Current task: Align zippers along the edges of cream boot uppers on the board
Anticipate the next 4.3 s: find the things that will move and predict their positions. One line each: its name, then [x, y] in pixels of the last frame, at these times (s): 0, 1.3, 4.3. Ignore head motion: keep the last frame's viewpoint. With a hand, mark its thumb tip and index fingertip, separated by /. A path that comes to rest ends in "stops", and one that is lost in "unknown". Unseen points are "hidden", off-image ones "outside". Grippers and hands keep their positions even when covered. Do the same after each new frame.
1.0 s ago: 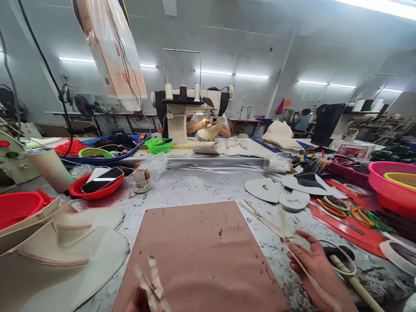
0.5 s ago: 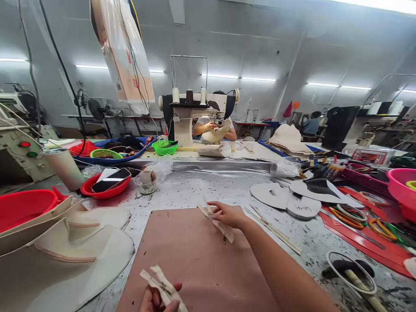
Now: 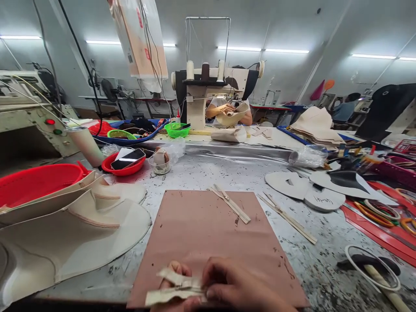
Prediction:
cream zipper: [185, 290] [231, 267] [231, 275]
cream boot upper: [75, 238] [75, 238] outside
left hand: [184, 286]/[180, 275] [200, 267]/[199, 276] outside
right hand: [210, 294]/[202, 285] [231, 288]/[219, 269] outside

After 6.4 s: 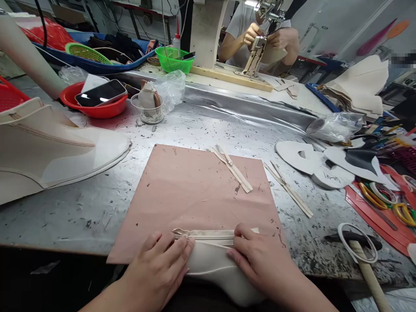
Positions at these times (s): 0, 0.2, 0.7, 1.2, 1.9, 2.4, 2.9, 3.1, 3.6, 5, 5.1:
cream zipper: [214, 236] [213, 235] [212, 231] [212, 227] [212, 228] [213, 230] [205, 233] [208, 240] [222, 257] hidden hidden
cream boot upper: [213, 264] [215, 263] [230, 264] [241, 259] [201, 245] [199, 245] [249, 258] [256, 265] [271, 275] hidden hidden
left hand: [188, 264]/[195, 244] [197, 285]/[198, 243] [215, 279]/[217, 249] [225, 287]/[231, 249] [244, 293]/[247, 252] [258, 287]/[254, 244] [243, 228]/[250, 217] [260, 230]/[258, 236] [267, 236]/[275, 247] unknown
right hand: [229, 248]/[237, 259] [230, 244]/[237, 253] [226, 237]/[232, 240] [254, 239]/[254, 238] [260, 230]/[264, 232] [256, 230]/[274, 230] [267, 232]/[266, 227] [275, 237]/[273, 238] [286, 238]/[277, 244] unknown

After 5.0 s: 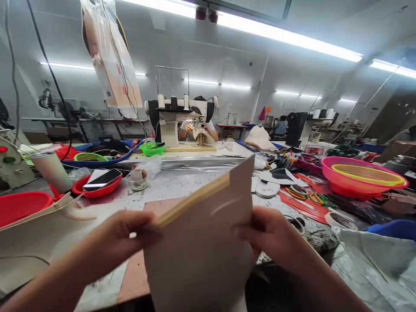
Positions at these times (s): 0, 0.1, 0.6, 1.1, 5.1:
cream zipper: [192, 199] [178, 168] [176, 245] [176, 249] [151, 279]
cream boot upper: [198, 251] [189, 229] [167, 225] [179, 230] [186, 247]
left hand: [157, 221]/[151, 231] [148, 193]/[144, 204] [135, 264]/[141, 272] [156, 273]/[161, 263] [182, 280]/[187, 263]
right hand: [229, 229]/[228, 229] [207, 191]/[210, 192] [193, 238]/[191, 247] [163, 278]/[159, 278] unknown

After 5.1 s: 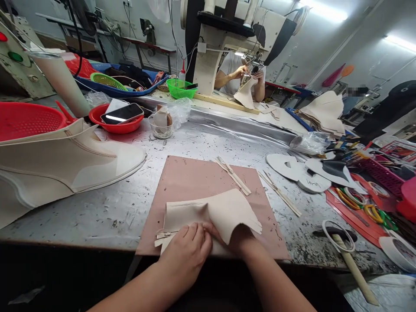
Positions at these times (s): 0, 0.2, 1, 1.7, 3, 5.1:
cream zipper: [166, 236] [165, 217] [171, 217] [182, 218] [187, 217] hidden
cream boot upper: [208, 217] [207, 221] [205, 215] [206, 214] [205, 214] [262, 76]
left hand: [201, 250]/[206, 233] [192, 250]/[201, 239] [208, 281]/[216, 238] [210, 278]/[216, 239] [228, 281]/[227, 241] unknown

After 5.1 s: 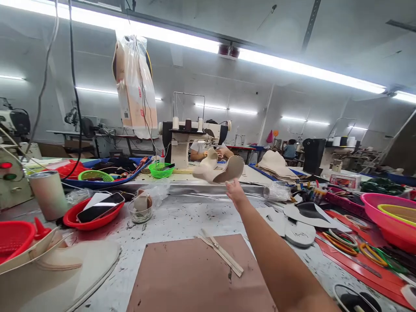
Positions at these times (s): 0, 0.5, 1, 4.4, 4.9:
cream zipper: [222, 252] [219, 253] outside outside outside
cream boot upper: [219, 168] [240, 186] stops
right hand: [228, 181]/[234, 179] [235, 286]/[229, 270] outside unknown

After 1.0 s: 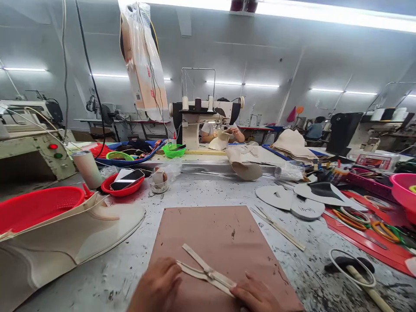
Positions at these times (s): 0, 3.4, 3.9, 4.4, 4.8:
cream boot upper: [68, 238] hidden hidden outside [213, 310]

